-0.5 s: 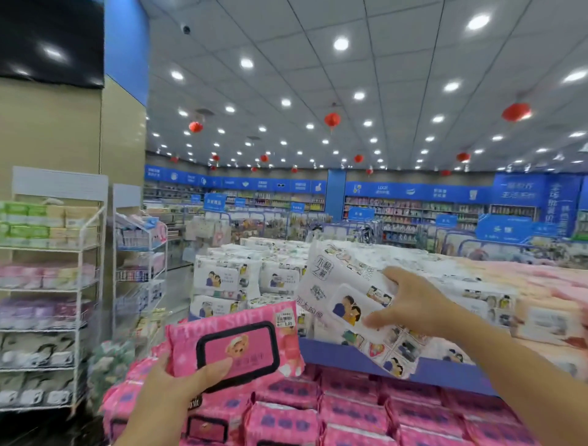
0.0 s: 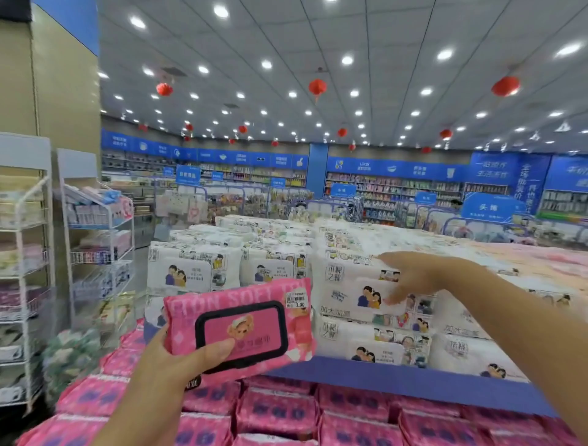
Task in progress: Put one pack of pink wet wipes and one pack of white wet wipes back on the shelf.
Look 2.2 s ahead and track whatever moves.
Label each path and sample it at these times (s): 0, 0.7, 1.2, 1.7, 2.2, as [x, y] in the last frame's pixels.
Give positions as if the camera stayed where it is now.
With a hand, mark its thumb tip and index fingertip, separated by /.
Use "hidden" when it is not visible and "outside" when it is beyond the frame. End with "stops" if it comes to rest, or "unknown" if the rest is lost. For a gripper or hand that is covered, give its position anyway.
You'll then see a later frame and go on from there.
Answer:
pink wet wipes pack: [240, 332] [390, 356] outside outside outside
left hand: [235, 373]/[220, 314] [400, 384]/[362, 338] outside outside/[536, 435] outside
right hand: [384, 299]/[376, 256] [464, 353]/[441, 332] outside outside outside

